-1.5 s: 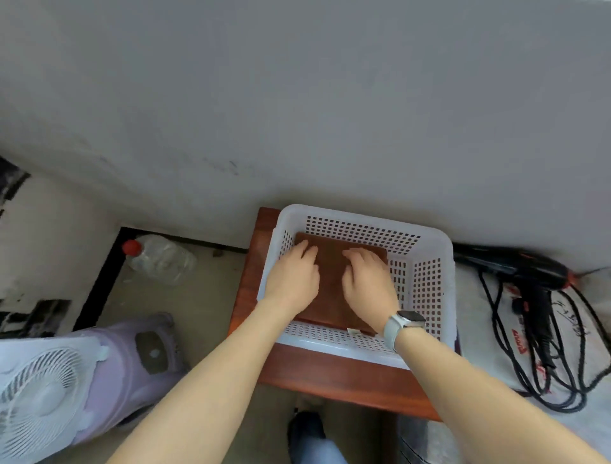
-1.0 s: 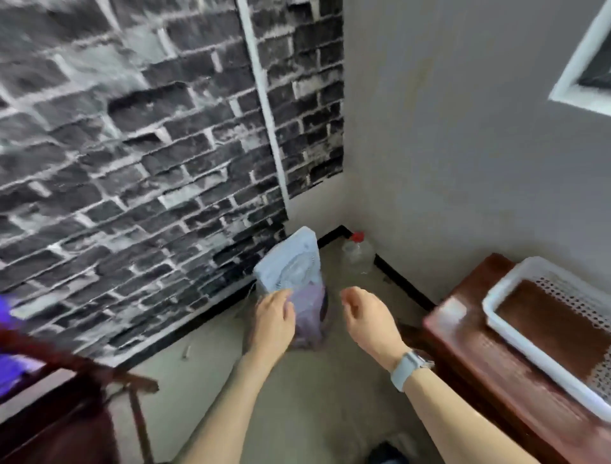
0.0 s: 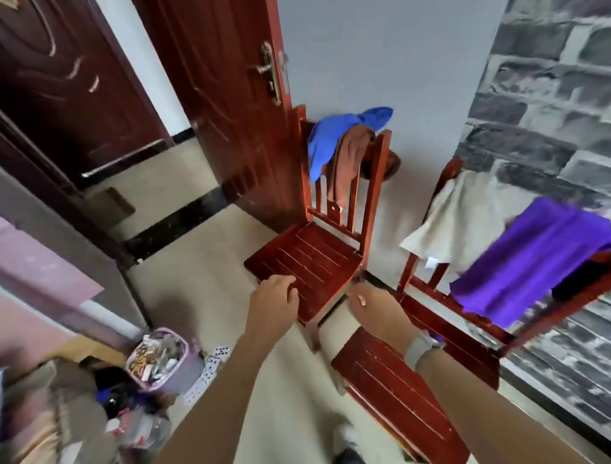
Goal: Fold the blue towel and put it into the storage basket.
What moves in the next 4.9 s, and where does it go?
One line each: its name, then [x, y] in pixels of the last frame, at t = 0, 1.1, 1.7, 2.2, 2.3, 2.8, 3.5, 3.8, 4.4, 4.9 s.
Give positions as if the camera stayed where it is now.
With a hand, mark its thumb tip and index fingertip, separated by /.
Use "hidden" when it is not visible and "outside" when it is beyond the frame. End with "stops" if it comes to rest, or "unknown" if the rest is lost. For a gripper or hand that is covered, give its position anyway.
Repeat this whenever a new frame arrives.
blue towel: [334, 132] [330, 131] [295, 99] [311, 160] [312, 193] [329, 193] [316, 165] [310, 184] [320, 152] [308, 189]
left hand: [291, 287]/[292, 277] [303, 127]/[309, 119] [293, 70]/[293, 57] [314, 104]/[321, 106] [321, 105]/[319, 111] [334, 154]/[342, 148] [329, 76]/[325, 75] [310, 109]/[329, 94] [324, 80]/[327, 77] [307, 157]/[315, 155]
right hand: [353, 292]/[348, 294] [337, 119]/[339, 121] [314, 55]/[306, 49] [356, 101]/[351, 97] [354, 127]/[348, 120] [367, 140]/[353, 131] [326, 171]/[334, 172] [325, 141]/[325, 140] [321, 170]/[321, 167] [319, 145]/[321, 151]

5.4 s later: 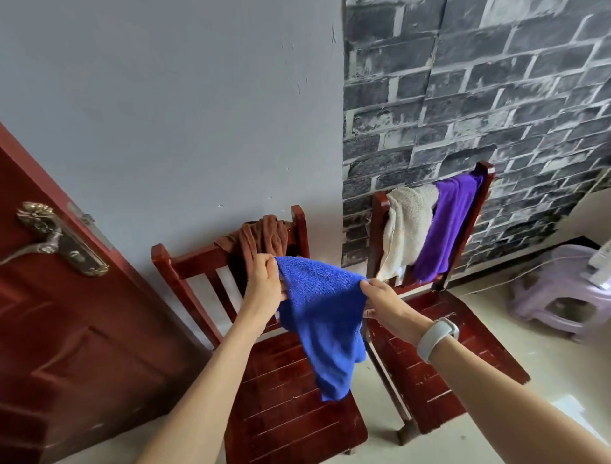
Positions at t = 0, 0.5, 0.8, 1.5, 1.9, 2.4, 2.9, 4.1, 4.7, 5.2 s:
blue towel: [325, 314] [326, 356] [347, 350] [326, 346] [327, 343] [325, 357] [299, 335] [322, 344] [306, 343] [315, 359]
left hand: [274, 256]/[285, 263] [308, 316]/[309, 292] [320, 316]/[323, 308] [282, 304]/[284, 296] [286, 292]/[292, 287] [304, 295]/[312, 288] [279, 287]/[289, 283] [288, 303]/[295, 302] [267, 308]/[274, 297] [235, 327]/[242, 326]
right hand: [359, 282]/[358, 290] [343, 311]/[339, 296] [354, 302]/[349, 299] [364, 302]/[363, 308] [354, 337]/[360, 344] [338, 324]/[334, 337] [324, 317]/[323, 319] [366, 295]/[362, 297] [348, 318]/[339, 308] [399, 316]/[395, 317]

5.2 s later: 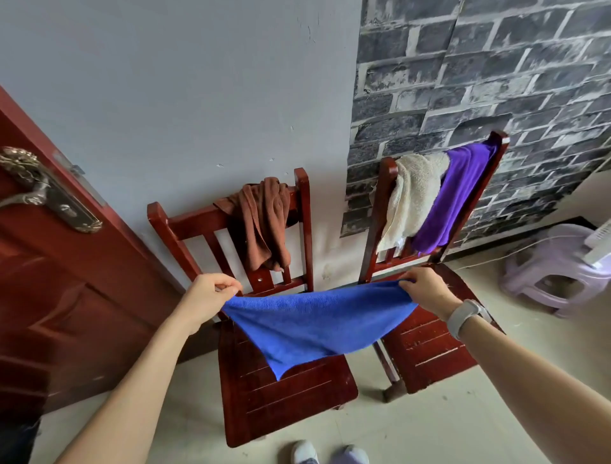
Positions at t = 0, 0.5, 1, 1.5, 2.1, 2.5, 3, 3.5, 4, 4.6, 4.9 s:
blue towel: [315, 322] [329, 341] [335, 337] [287, 338] [266, 303] [282, 370] [285, 367] [286, 367] [287, 366] [287, 366] [285, 361]
left hand: [236, 288]/[243, 288] [248, 346]/[251, 341] [266, 337]/[260, 334] [211, 314]/[216, 313] [181, 346]/[197, 327] [218, 449]/[238, 431] [243, 383]/[248, 378] [250, 353]/[250, 350] [237, 336]/[239, 336] [240, 337]/[241, 334] [240, 340]/[240, 337]
right hand: [401, 284]/[396, 285] [401, 282]/[395, 283] [406, 291]/[397, 290] [372, 303]/[366, 302] [346, 300]/[340, 293] [355, 405]/[351, 407] [337, 376]/[329, 375] [321, 337]/[323, 333] [325, 315]/[325, 315] [320, 318]/[319, 317] [326, 319]/[323, 317]

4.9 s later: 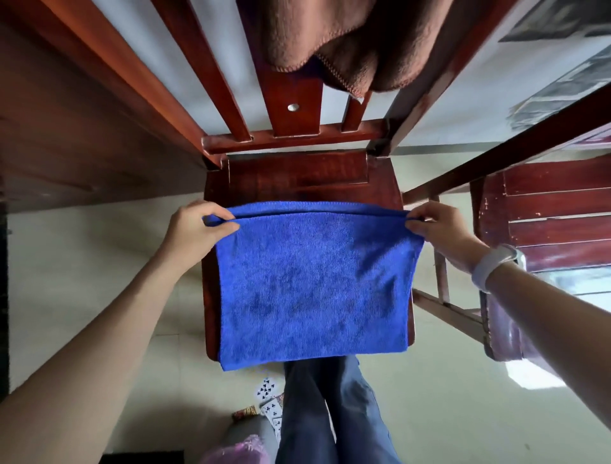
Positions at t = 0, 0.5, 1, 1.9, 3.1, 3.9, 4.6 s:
blue towel: [315, 282] [323, 340] [325, 403] [374, 341] [299, 107] [303, 302] [306, 282]
left hand: [237, 224]/[236, 220] [198, 303]/[192, 305] [157, 339]/[143, 354] outside outside [177, 387]/[186, 379] [207, 340]/[215, 333]
right hand: [405, 223]/[404, 220] [468, 297]/[463, 290] [554, 350]/[541, 341] outside outside [437, 374]/[436, 368] [409, 342]/[408, 339]

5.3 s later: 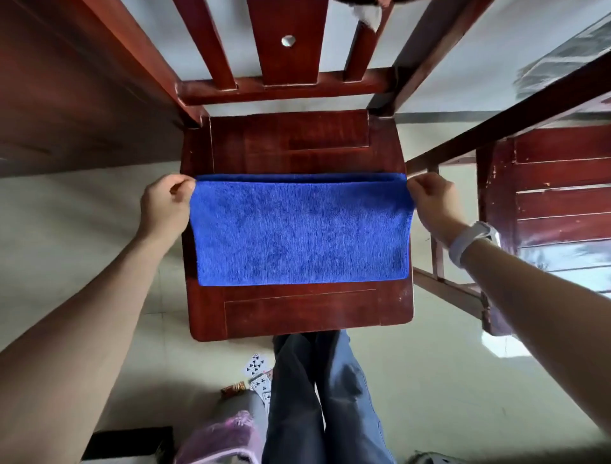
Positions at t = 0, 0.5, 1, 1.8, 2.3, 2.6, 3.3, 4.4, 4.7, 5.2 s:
blue towel: [302, 231] [303, 225] [304, 220] stops
left hand: [188, 183]/[194, 182] [194, 170]/[195, 176] [194, 164]/[195, 166] [202, 173]/[191, 161] [199, 165]/[198, 160] [197, 164]/[183, 147] [257, 196]/[242, 163] [297, 239]/[283, 203] [300, 239]/[286, 205] [302, 238]/[289, 199]
right hand: [410, 181]/[405, 184] [405, 167]/[403, 173] [404, 167]/[407, 167] [310, 222]/[303, 191] [310, 221]/[304, 190] [307, 219]/[302, 190] [342, 195]/[338, 163] [411, 194]/[413, 187] [401, 192]/[407, 192] [390, 191]/[396, 190]

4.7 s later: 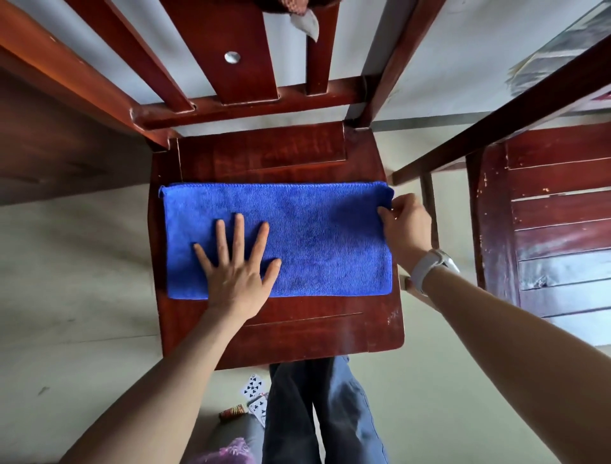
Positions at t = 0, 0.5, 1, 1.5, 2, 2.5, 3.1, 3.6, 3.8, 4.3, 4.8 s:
blue towel: [279, 240] [277, 239] [209, 237] [226, 236] [223, 240] [213, 242] [208, 238] [222, 236] [225, 239] [245, 219] [252, 216]
left hand: [277, 262]/[262, 226] [279, 260]/[262, 220] [191, 270]/[220, 258] [193, 244]/[183, 243] [192, 268]/[186, 262] [168, 281]/[174, 280] [180, 256]/[165, 244] [174, 264]/[165, 252] [177, 272]/[172, 263] [271, 273]/[266, 263] [280, 277]/[276, 276]
right hand: [383, 206]/[390, 206] [370, 206]/[377, 205] [217, 199]/[216, 192] [234, 171]/[242, 169] [212, 183]/[217, 180] [176, 186]/[180, 180] [206, 237]/[196, 209] [256, 256]/[271, 231] [264, 267]/[285, 258] [349, 233]/[342, 222] [332, 228]/[327, 213]

